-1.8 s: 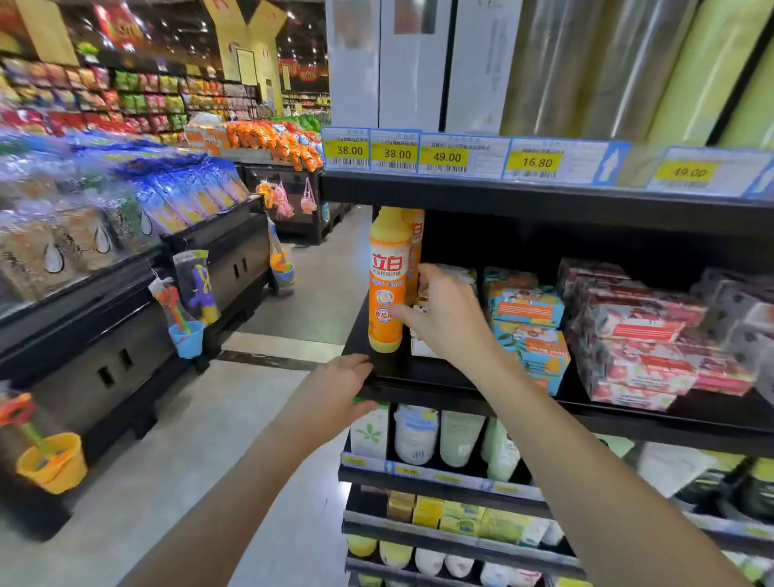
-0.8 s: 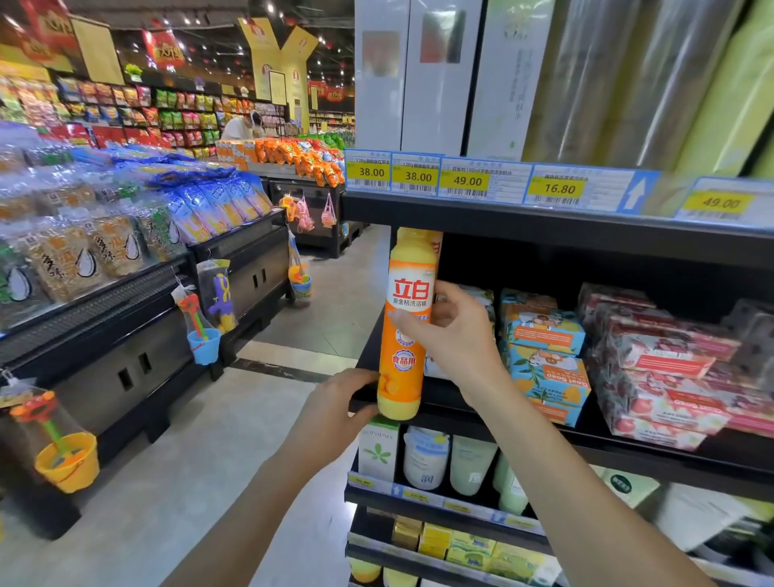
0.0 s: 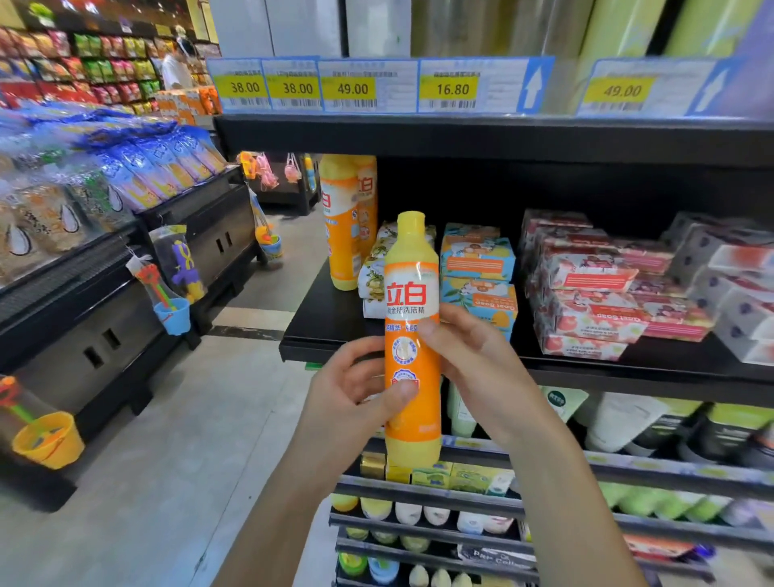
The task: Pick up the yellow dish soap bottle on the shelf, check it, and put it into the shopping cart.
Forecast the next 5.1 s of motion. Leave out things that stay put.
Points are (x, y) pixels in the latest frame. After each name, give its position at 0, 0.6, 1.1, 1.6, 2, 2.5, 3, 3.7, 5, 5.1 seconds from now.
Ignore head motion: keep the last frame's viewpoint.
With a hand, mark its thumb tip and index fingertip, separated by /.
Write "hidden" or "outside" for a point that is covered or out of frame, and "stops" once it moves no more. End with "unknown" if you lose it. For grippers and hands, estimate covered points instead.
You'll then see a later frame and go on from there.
yellow dish soap bottle with orange label: (412, 344) (428, 344) (384, 327) (376, 314) (390, 311) (390, 313) (389, 312) (394, 321) (404, 263) (407, 259)
left hand: (413, 390)/(394, 343) (427, 383)/(423, 352) (405, 373)/(380, 328) (369, 356)/(376, 328) (364, 344)/(373, 322) (398, 366)/(390, 319) (374, 359)/(381, 321) (391, 376)/(384, 335) (362, 352)/(348, 294) (361, 354)/(348, 302)
right hand: (420, 326)/(413, 307) (441, 335)/(430, 317) (378, 323)/(403, 300) (396, 295)/(392, 282) (398, 293)/(398, 277) (380, 302)/(414, 273) (398, 278)/(392, 259) (372, 299)/(420, 267) (386, 262)/(409, 226) (388, 262)/(411, 224)

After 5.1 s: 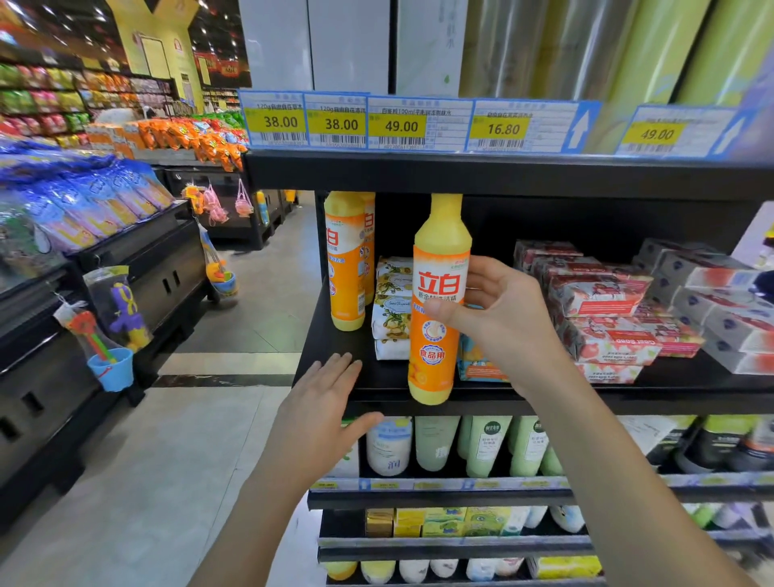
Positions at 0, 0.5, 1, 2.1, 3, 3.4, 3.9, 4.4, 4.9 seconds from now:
yellow dish soap bottle with orange label: (439, 299) (446, 292) (451, 291) stops
yellow dish soap bottle with orange label: (346, 257) (346, 257) (346, 257) (346, 257) (340, 261) (311, 313) (365, 392) (377, 381) (381, 375)
left hand: (386, 403)/(362, 346) (377, 422)/(353, 381) (381, 404)/(360, 352) (361, 406)/(341, 363) (354, 403)/(343, 353) (312, 376)/(297, 343) (363, 442)/(351, 394) (391, 442)/(379, 390) (383, 429)/(367, 386)
right hand: (426, 303)/(445, 262) (437, 303)/(449, 258) (444, 309)/(457, 261) (315, 298)/(344, 247) (330, 260)/(357, 240) (298, 305)/(327, 277) (361, 380)/(353, 351) (353, 373)/(385, 336) (376, 365)/(370, 345)

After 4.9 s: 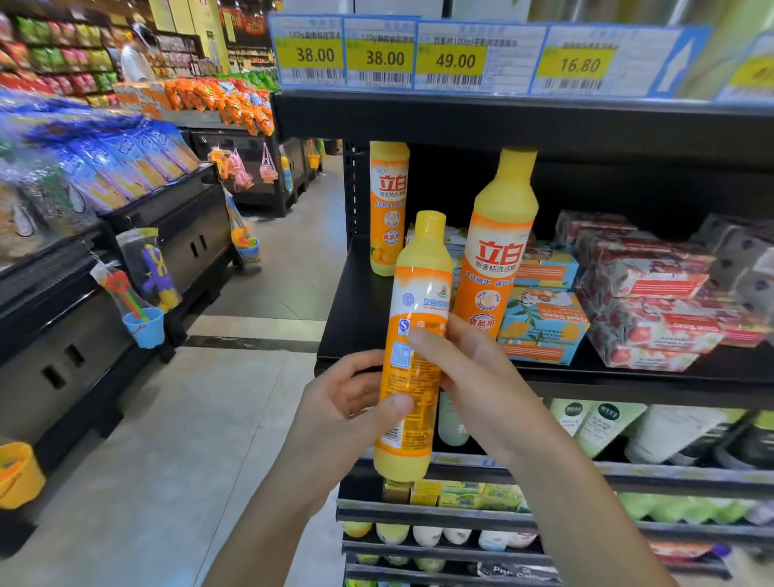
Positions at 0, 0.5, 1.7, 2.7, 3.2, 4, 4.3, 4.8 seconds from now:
yellow dish soap bottle with orange label: (415, 349) (411, 347) (406, 359) (425, 367) (516, 382) outside outside outside
left hand: (413, 405)/(396, 359) (423, 404)/(422, 362) (414, 421)/(400, 371) (416, 423)/(402, 371) (492, 429)/(497, 387) (744, 477)/(743, 456) outside outside
right hand: (409, 337)/(401, 316) (402, 350)/(414, 310) (400, 351)/(403, 313) (427, 371)/(414, 340) (515, 394)/(505, 356) outside outside outside

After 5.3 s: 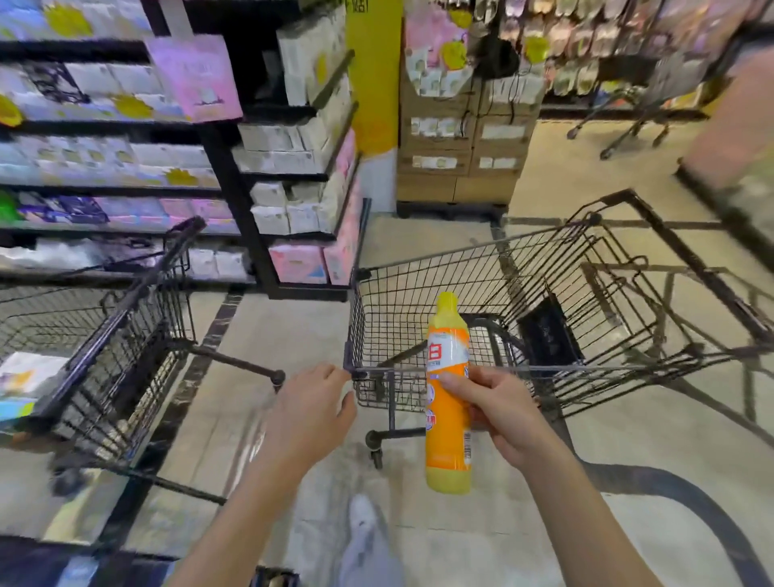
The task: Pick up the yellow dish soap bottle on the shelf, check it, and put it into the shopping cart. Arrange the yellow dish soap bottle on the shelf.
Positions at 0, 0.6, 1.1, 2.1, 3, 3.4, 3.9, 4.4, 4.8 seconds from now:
yellow dish soap bottle with orange label: (447, 395) (405, 303) (387, 334) (374, 358) (380, 331) hidden hidden hidden hidden
left hand: (346, 402)/(343, 389) (351, 311)/(345, 306) (358, 332)/(355, 332) (353, 333)/(358, 320) (306, 370)/(301, 366) outside unknown
right hand: (441, 380)/(443, 371) (400, 292)/(407, 294) (382, 328)/(383, 330) (374, 353)/(378, 353) (366, 320)/(351, 312) (306, 542)/(278, 551) unknown

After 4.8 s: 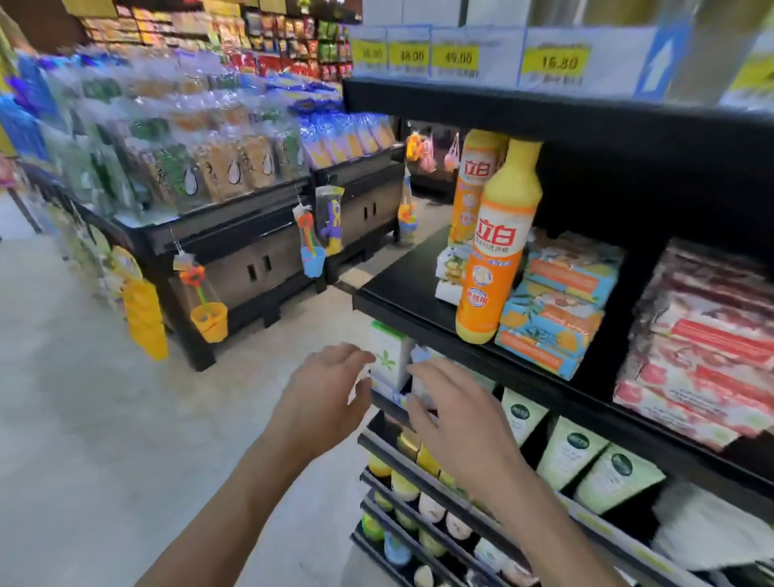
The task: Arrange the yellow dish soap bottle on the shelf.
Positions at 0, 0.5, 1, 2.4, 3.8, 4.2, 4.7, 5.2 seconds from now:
yellow dish soap bottle with orange label: (474, 184) (474, 184) (464, 194) (348, 258) (385, 324) (394, 320) (400, 309) (395, 298)
left hand: (363, 383)/(369, 363) (388, 258)/(399, 244) (457, 214)/(444, 196) (359, 263)/(373, 255) (384, 339)/(398, 323) (396, 353)/(406, 319) (408, 346)/(413, 311) (393, 334)/(395, 293)
right hand: (411, 394)/(406, 372) (384, 346)/(400, 316) (402, 318)/(420, 299) (372, 285)/(387, 274) (403, 325)/(418, 307) (415, 317)/(428, 305) (409, 323)/(427, 304) (409, 312)/(414, 293)

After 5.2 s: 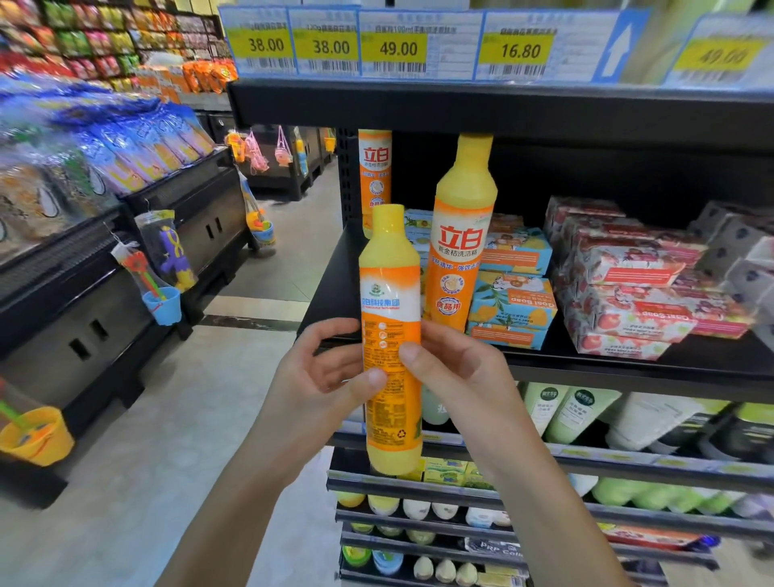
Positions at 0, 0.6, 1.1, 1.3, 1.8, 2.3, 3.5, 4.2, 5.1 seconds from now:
yellow dish soap bottle with orange label: (392, 341) (381, 336) (383, 333) (385, 329) (391, 328) (391, 281) (401, 246) (403, 246) (422, 248)
left hand: (395, 379)/(366, 328) (399, 379)/(367, 322) (400, 386)/(370, 320) (396, 380)/(371, 320) (409, 390)/(377, 323) (404, 338)/(372, 279) (412, 304)/(378, 248) (413, 305)/(380, 253) (377, 230)/(349, 207)
right hand: (405, 348)/(396, 323) (396, 341)/(395, 313) (380, 344)/(398, 310) (394, 334)/(401, 306) (390, 342)/(409, 305) (465, 353)/(467, 329) (470, 377)/(489, 352) (467, 377)/(488, 351) (449, 370)/(480, 352)

